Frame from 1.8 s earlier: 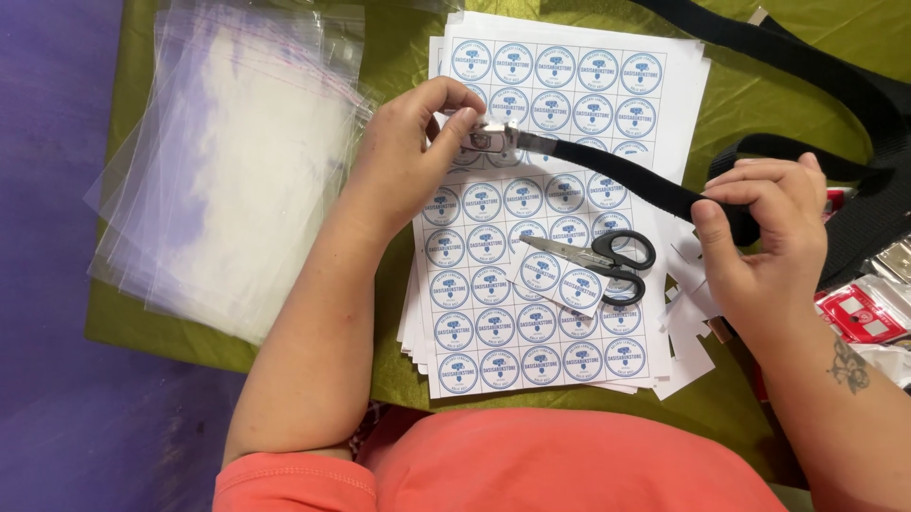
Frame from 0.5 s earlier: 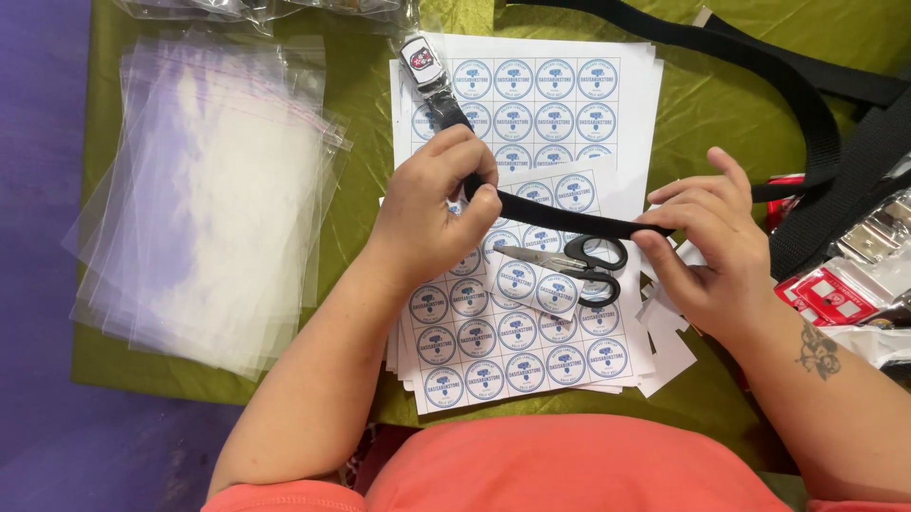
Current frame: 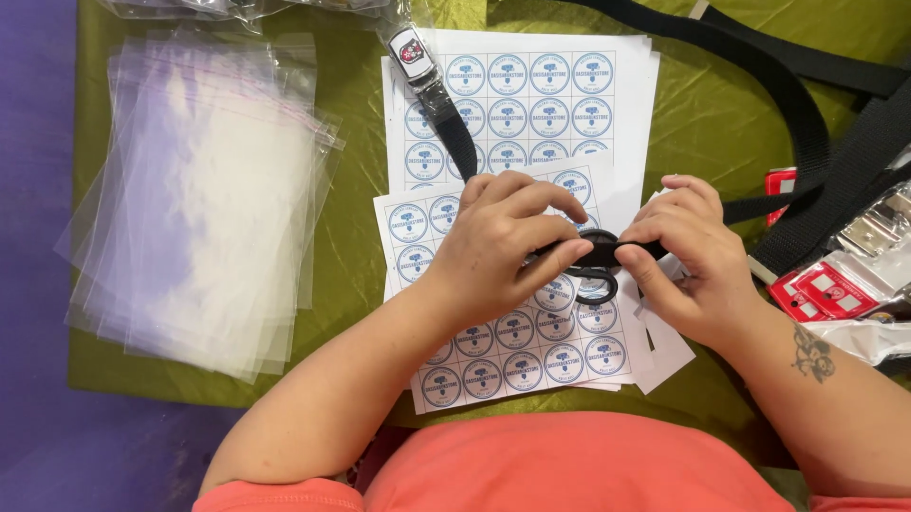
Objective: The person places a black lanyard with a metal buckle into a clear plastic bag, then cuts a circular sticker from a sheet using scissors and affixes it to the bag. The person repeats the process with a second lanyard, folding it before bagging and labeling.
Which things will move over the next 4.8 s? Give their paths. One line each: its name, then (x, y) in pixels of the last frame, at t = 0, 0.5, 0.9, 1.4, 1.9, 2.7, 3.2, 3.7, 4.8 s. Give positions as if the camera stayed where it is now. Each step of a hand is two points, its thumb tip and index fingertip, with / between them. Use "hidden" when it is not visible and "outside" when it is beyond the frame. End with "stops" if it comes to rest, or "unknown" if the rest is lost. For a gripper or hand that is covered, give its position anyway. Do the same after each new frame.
black lanyard with metal buckle: (605, 252) (611, 227) (604, 207) (600, 213) (594, 202) (598, 261) (579, 245) (546, 225) (523, 238)
left hand: (585, 242)/(575, 248) (494, 179)/(475, 218) (441, 137)/(434, 178) (574, 202)/(573, 194) (585, 228)/(611, 218) (593, 242)/(577, 249) (553, 231)/(540, 232) (498, 210)/(498, 217) (574, 235)/(544, 217)
right hand: (622, 247)/(627, 251) (657, 224)/(654, 237) (655, 208)/(659, 225) (621, 234)/(638, 248) (613, 255)/(629, 257) (605, 261)/(622, 260) (623, 241)/(633, 245) (638, 222)/(648, 227) (666, 204)/(657, 209)

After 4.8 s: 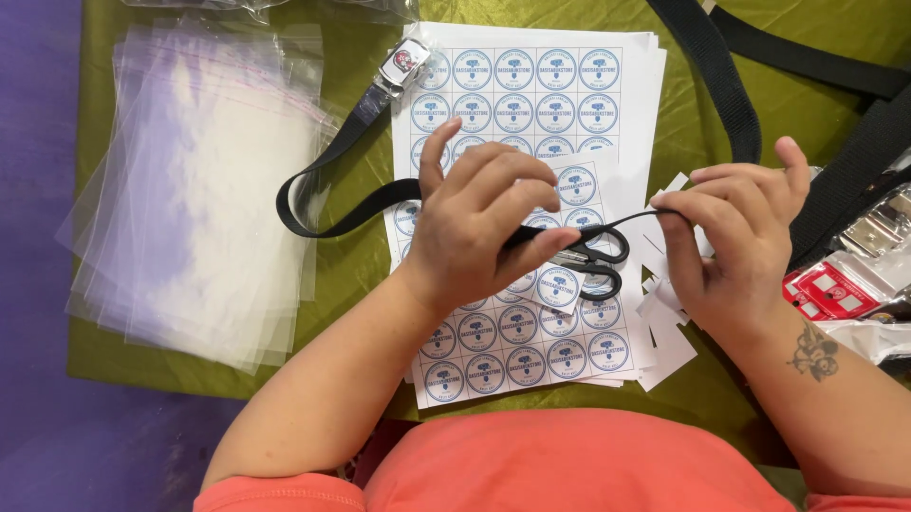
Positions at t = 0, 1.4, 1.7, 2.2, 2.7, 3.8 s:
black lanyard with metal buckle: (527, 233) (456, 173) (462, 172) (418, 184) (370, 161) (414, 104)
left hand: (579, 229)/(549, 212) (489, 157)/(496, 165) (491, 154)/(499, 158) (609, 238)/(589, 245) (552, 225)/(541, 227) (590, 236)/(568, 233)
right hand: (670, 201)/(661, 206) (653, 220)/(653, 226) (676, 205)/(667, 211) (626, 239)/(626, 238) (658, 213)/(654, 219) (625, 238)/(627, 237)

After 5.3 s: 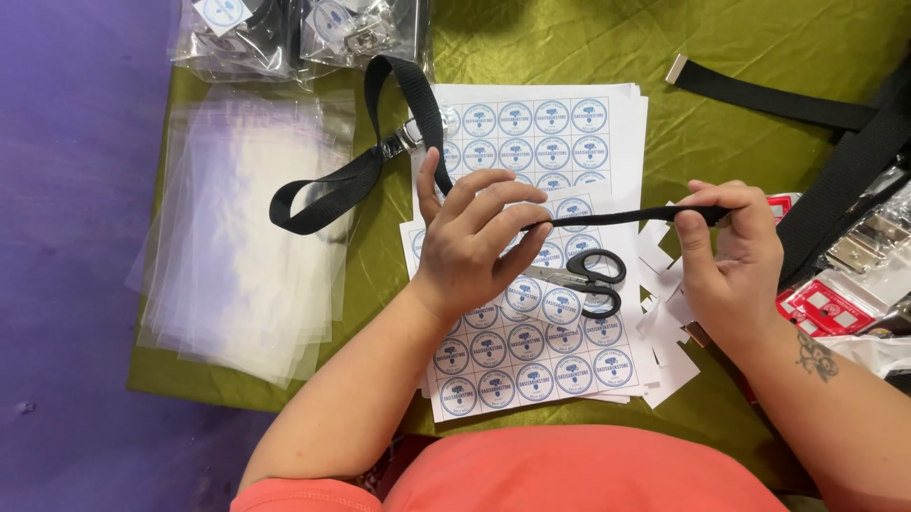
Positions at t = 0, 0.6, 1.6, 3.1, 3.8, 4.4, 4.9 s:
black lanyard with metal buckle: (424, 117) (452, 122) (461, 139) (455, 187) (457, 210) (537, 231) (551, 241)
left hand: (546, 220)/(541, 223) (584, 255)/(576, 257) (550, 224)/(552, 250) (576, 235)/(583, 238) (567, 239)/(573, 262) (526, 233)/(519, 223) (526, 232)/(571, 201)
right hand: (689, 215)/(695, 203) (678, 203)/(697, 167) (679, 212)/(652, 194) (639, 231)/(622, 215) (644, 243)/(637, 244) (605, 254)/(619, 232) (635, 236)/(622, 231)

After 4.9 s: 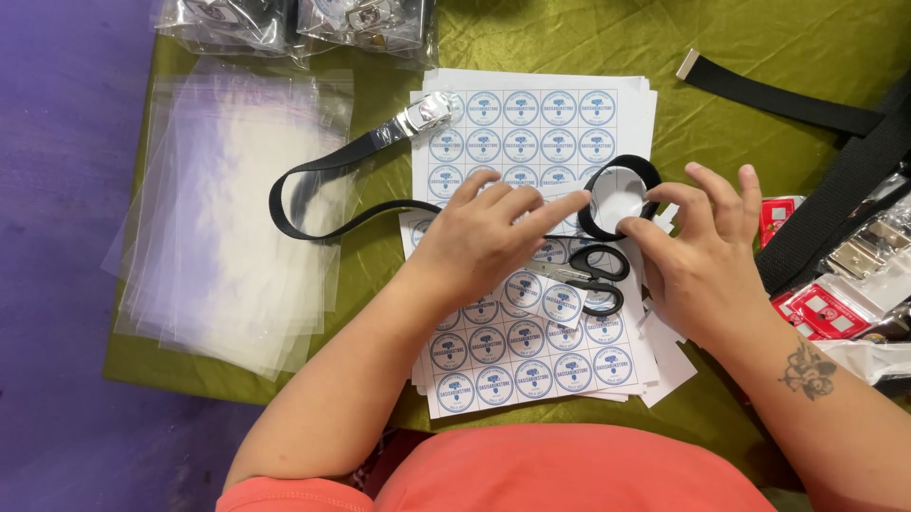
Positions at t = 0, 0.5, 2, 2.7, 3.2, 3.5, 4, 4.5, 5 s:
black lanyard with metal buckle: (555, 236) (570, 196) (562, 197) (569, 197) (573, 196) stops
left hand: (530, 226)/(580, 196) (560, 232)/(592, 231) (573, 238)/(560, 247) (570, 234)/(568, 237) (569, 229)/(563, 228) (571, 235)/(588, 228) (564, 230)/(568, 246) (569, 233)/(575, 242) (544, 226)/(553, 245)
right hand: (640, 234)/(627, 228) (607, 256)/(602, 234) (611, 250)/(603, 228) (620, 243)/(607, 232) (636, 233)/(615, 229) (611, 251)/(599, 236) (619, 251)/(597, 239) (609, 251)/(601, 234) (618, 237)/(610, 217)

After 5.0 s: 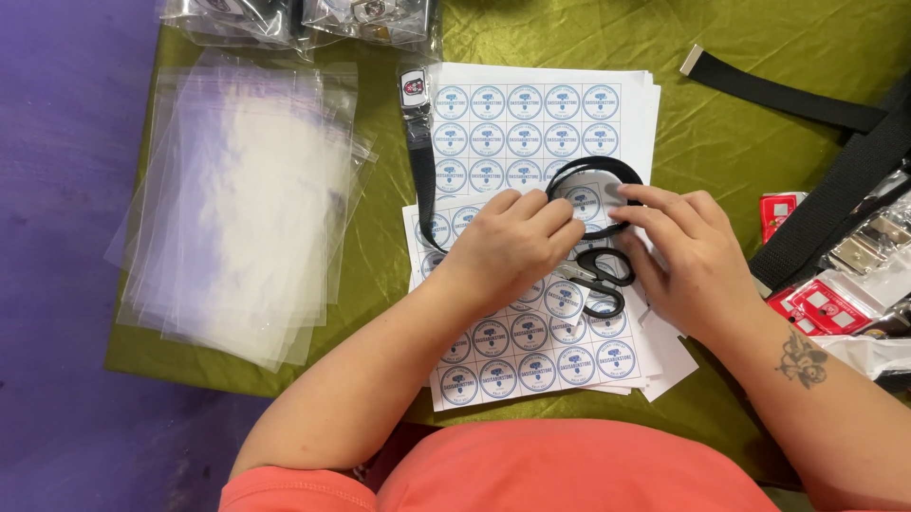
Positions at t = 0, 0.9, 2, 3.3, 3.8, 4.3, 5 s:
left hand: (547, 220)/(556, 240) (574, 227)/(558, 234) (467, 177)/(495, 162) (533, 252)/(554, 203) (533, 207)/(540, 149) (534, 221)/(553, 140) (565, 234)/(569, 177)
right hand: (621, 233)/(613, 212) (626, 231)/(611, 225) (616, 235)/(605, 228) (637, 232)/(615, 228) (599, 261)/(612, 225) (597, 264)/(614, 227) (606, 259)/(620, 192)

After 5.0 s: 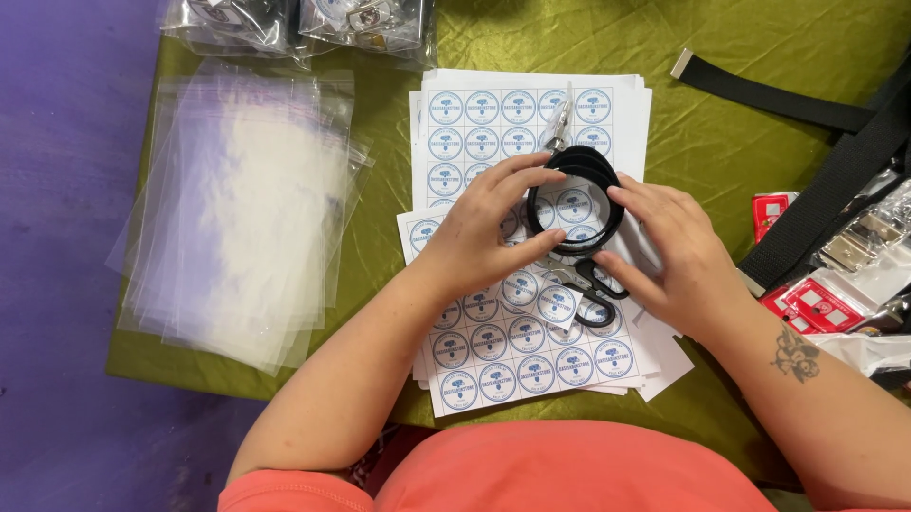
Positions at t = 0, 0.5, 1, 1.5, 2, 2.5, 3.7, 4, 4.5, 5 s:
black lanyard with metal buckle: (575, 199) (584, 195) (593, 191) (581, 198) (593, 185) (600, 186) (621, 203) (619, 186) stops
left hand: (559, 234)/(562, 177) (533, 199)/(549, 164) (545, 211)/(545, 150) (526, 197)/(531, 166) (540, 207)/(540, 156) (551, 222)/(555, 171) (571, 242)/(594, 188) (563, 231)/(582, 159) (567, 231)/(583, 172) (553, 206)/(559, 172)
right hand: (601, 258)/(613, 191) (620, 231)/(639, 185) (603, 252)/(626, 182) (608, 254)/(607, 224) (619, 241)/(613, 211) (605, 246)/(604, 224) (589, 256)/(590, 206) (597, 245)/(588, 203) (587, 255)/(593, 204) (605, 239)/(602, 212)

